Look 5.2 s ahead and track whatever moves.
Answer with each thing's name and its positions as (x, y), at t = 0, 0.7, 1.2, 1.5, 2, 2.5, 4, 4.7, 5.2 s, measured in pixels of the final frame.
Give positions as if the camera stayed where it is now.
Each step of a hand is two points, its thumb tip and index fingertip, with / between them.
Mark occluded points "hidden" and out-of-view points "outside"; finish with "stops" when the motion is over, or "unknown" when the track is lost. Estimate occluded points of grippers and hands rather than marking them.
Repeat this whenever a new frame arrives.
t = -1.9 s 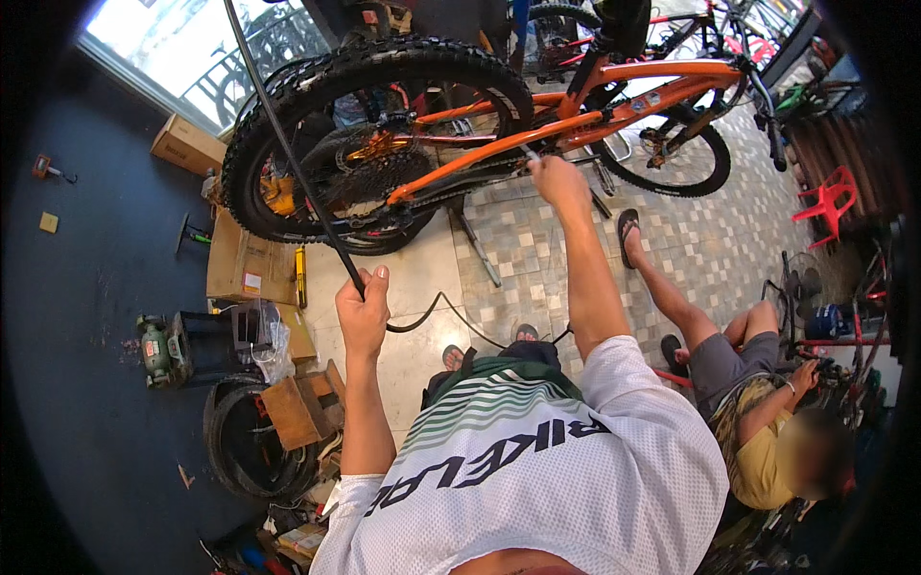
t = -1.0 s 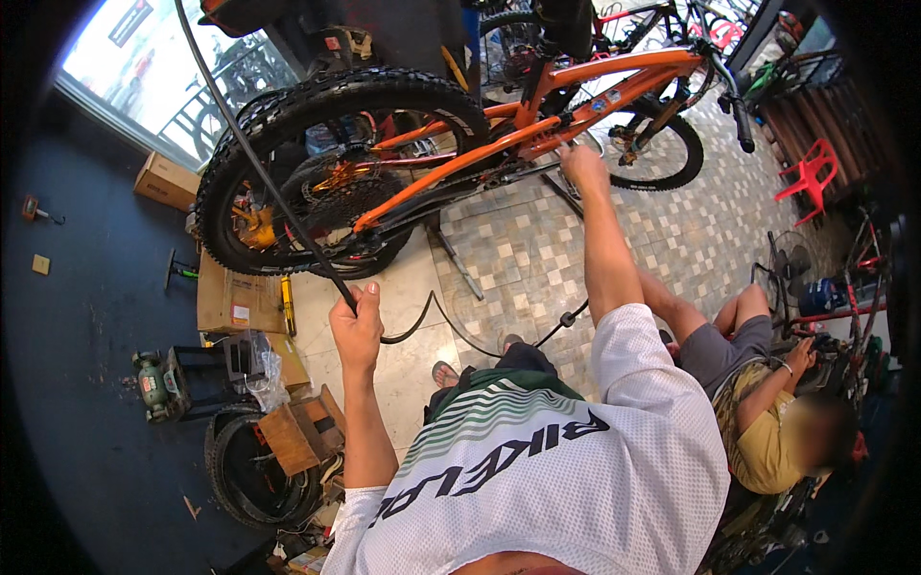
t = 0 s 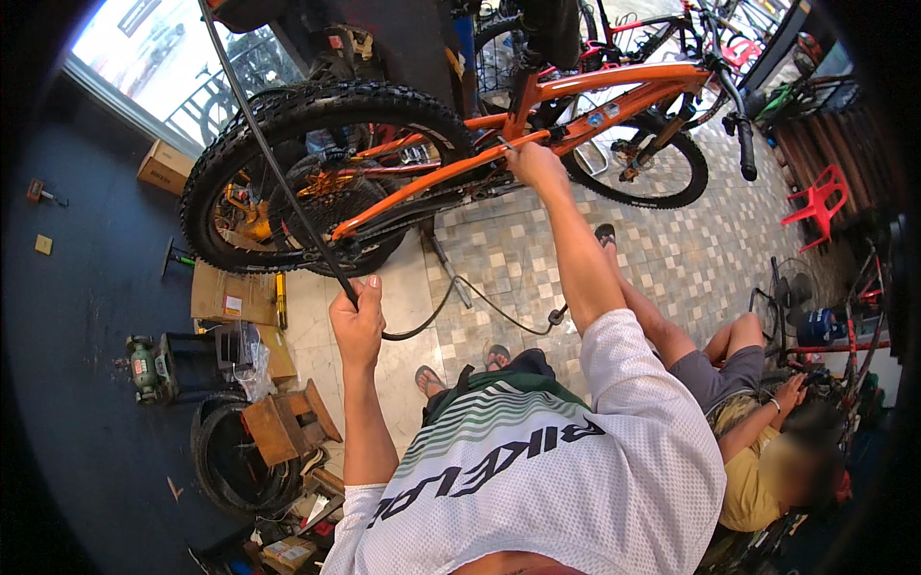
metal air blow gun: (509, 148) (523, 170) (512, 166) (499, 185) (493, 205) (491, 183) (514, 189) (322, 33) hidden
black air hose: (351, 295) (354, 292) (348, 302) (351, 299) (345, 308) (345, 308) (345, 313) (232, 379) (211, 344)
left hand: (373, 278)/(365, 306) (377, 277)/(369, 301) (370, 287)/(362, 313) (375, 284)/(366, 309) (365, 290)/(357, 320) (365, 288)/(357, 318) (367, 294)/(363, 323) (237, 356)/(246, 374) (216, 326)/(221, 346)
right hand: (511, 150)/(526, 155) (518, 176)/(533, 178) (508, 168)/(516, 171) (496, 183)/(508, 190) (490, 207)/(501, 213) (488, 187)/(500, 192) (511, 200)/(523, 196) (325, 47)/(347, 30) (347, 115)/(365, 114)

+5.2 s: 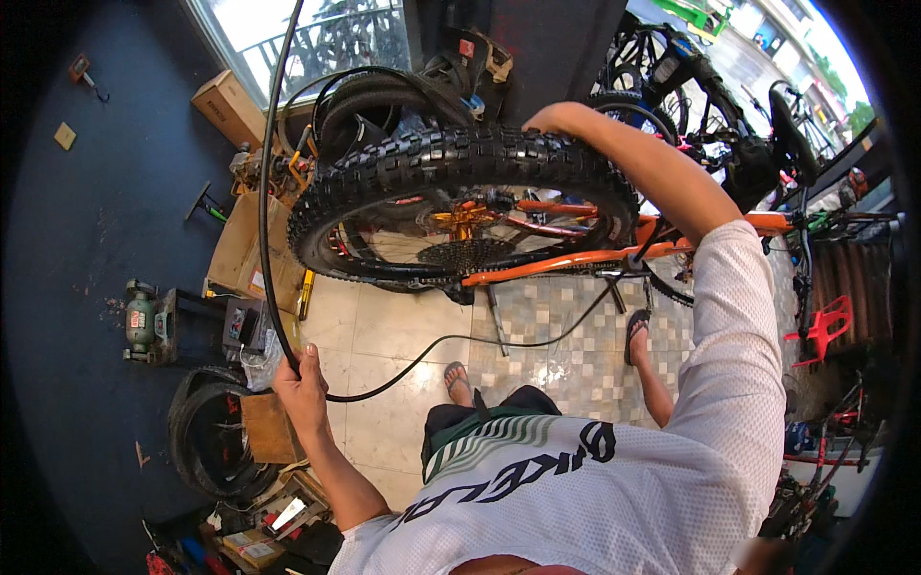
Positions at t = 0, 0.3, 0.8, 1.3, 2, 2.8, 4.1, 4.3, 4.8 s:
metal air blow gun: hidden hidden hidden hidden hidden (521, 260) (452, 256) (462, 248) (442, 264)
black air hose: (295, 367) (295, 359) (331, 368) (346, 364) (347, 375) (264, 284) (290, 252) (287, 251) (290, 234)
left hand: (308, 346)/(309, 371) (307, 337)/(309, 365) (345, 348)/(346, 376) (362, 341)/(361, 373) (359, 350)/(361, 380) (285, 269)/(277, 284) (313, 247)/(304, 254) (309, 245)/(307, 248) (313, 247)/(310, 229)
right hand: (524, 154)/(532, 158) (538, 149)/(542, 147) (566, 145)/(550, 138) (531, 143)/(532, 145) (487, 141)/(453, 129) (530, 282)/(545, 266) (446, 278)/(468, 284) (457, 265)/(478, 276) (431, 282)/(451, 292)

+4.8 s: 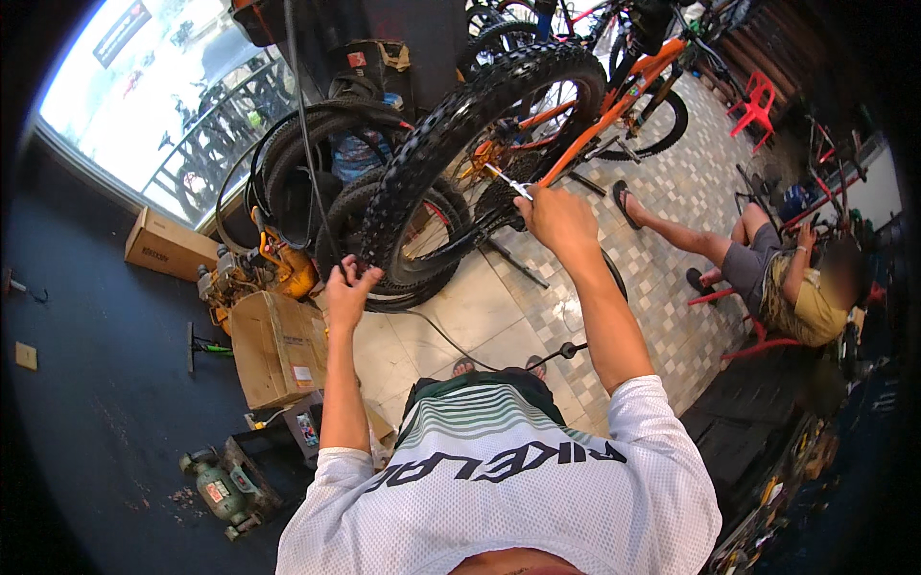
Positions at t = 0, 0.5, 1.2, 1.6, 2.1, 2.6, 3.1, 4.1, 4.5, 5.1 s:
metal air blow gun: (518, 188) (514, 202) (523, 203) (525, 182) (511, 244) (475, 286) (459, 286) (461, 278) (467, 275) (475, 272)
black air hose: (343, 273) (359, 269) (332, 263) (332, 254) (325, 259) (348, 279) (348, 280) (343, 285) (356, 275) (338, 279)
left hand: (376, 267)/(357, 259) (391, 270)/(365, 263) (365, 254)/(351, 273) (365, 239)/(363, 247) (341, 239)/(352, 234) (365, 264)/(369, 272) (366, 267)/(368, 269) (364, 272)/(365, 274) (381, 257)/(374, 267) (349, 261)/(359, 268)
right hand: (522, 205)/(536, 207) (517, 218)/(532, 221) (523, 217)/(540, 222) (529, 203)/(546, 206) (515, 256)/(528, 252) (471, 293)/(481, 294) (460, 294)/(464, 293) (463, 286)/(471, 286) (469, 282)/(480, 284) (476, 279)/(487, 281)

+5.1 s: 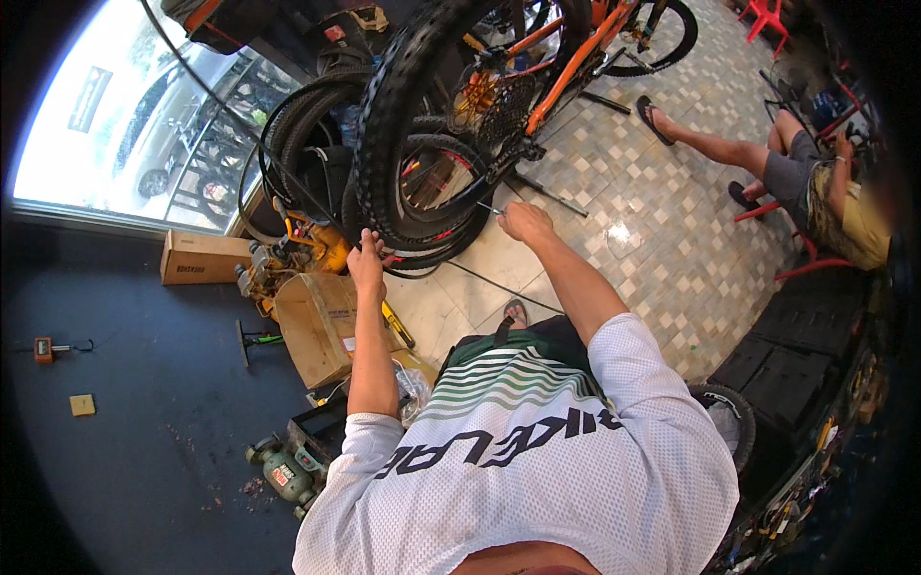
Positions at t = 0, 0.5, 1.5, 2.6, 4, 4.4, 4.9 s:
metal air blow gun: (498, 211) (511, 206) (542, 208) (447, 213) (444, 204) (452, 198) (457, 196)
black air hose: (357, 247) (335, 228) (345, 188) (383, 170) (377, 78) (354, 97) (339, 110)
knobby bike wheel with gold hub: (475, 95) (478, 93) (485, 97) (544, 124) (468, 100) stops
left hand: (363, 228)/(377, 232) (340, 211)/(358, 213) (355, 172)/(365, 191) (386, 173)/(379, 182) (382, 75)/(408, 68) (364, 93)/(382, 92) (352, 107)/(366, 105)
right hand: (500, 219)/(513, 219) (508, 211)/(521, 212) (535, 211)/(548, 211) (456, 198)/(449, 204) (453, 195)/(441, 198) (456, 190)/(446, 194) (461, 188)/(452, 191)

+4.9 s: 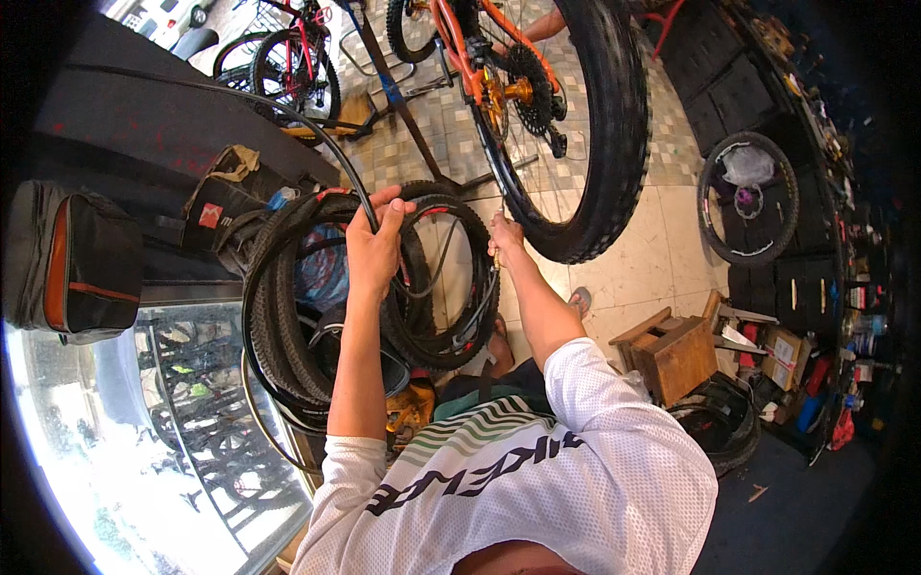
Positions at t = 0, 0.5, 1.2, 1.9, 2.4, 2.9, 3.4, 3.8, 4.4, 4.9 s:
metal air blow gun: (501, 220) (486, 159) (485, 140) (475, 109) (468, 93) (476, 115) (480, 104) (468, 88) (468, 77) (488, 41)
black air hose: (373, 223) (371, 238) (370, 249) (371, 242) (367, 247) (378, 239) (376, 241) (377, 242) (374, 246) (377, 256)
left hand: (397, 198)/(397, 190) (392, 216)/(394, 209) (389, 228)/(394, 219) (391, 223)/(391, 213) (385, 226)/(386, 216) (396, 218)/(396, 208) (397, 224)/(396, 214) (396, 224)/(395, 214) (391, 230)/(389, 218) (394, 235)/(398, 224)
right hand: (498, 210)/(490, 222) (484, 160)/(474, 176) (484, 134)/(474, 149) (475, 97)/(462, 111) (470, 73)/(456, 87) (483, 103)/(465, 115) (488, 90)/(470, 101) (475, 67)/(455, 82) (472, 57)/(455, 74) (477, 38)/(514, 49)

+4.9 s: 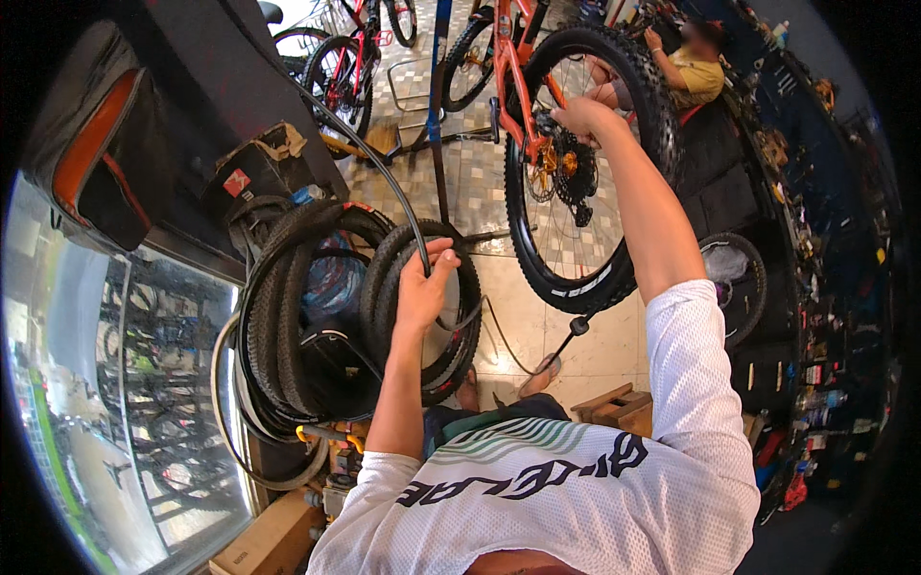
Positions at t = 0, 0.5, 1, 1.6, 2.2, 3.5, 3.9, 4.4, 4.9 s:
metal air blow gun: (558, 115) (577, 105) (529, 187) (501, 158) (483, 133) (481, 153) (477, 160) (473, 176) (475, 162)
black air hose: (426, 267) (380, 283) (372, 317) (379, 322) (397, 323) (384, 349) (387, 342) (390, 327) (390, 337)
left hand: (451, 252)/(450, 245) (394, 264)/(398, 258) (382, 299)/(385, 297) (392, 305)/(396, 306) (410, 306)/(414, 308) (400, 331)/(401, 333) (402, 326)/(403, 328) (407, 308)/(407, 312) (406, 319)/(407, 321)
right hand: (552, 109)/(575, 127) (575, 112)/(589, 119) (515, 182)/(515, 199) (502, 147)/(492, 159) (489, 120)/(478, 129) (489, 141)/(476, 148) (483, 147)/(472, 154) (477, 171)/(468, 183) (478, 152)/(468, 163)

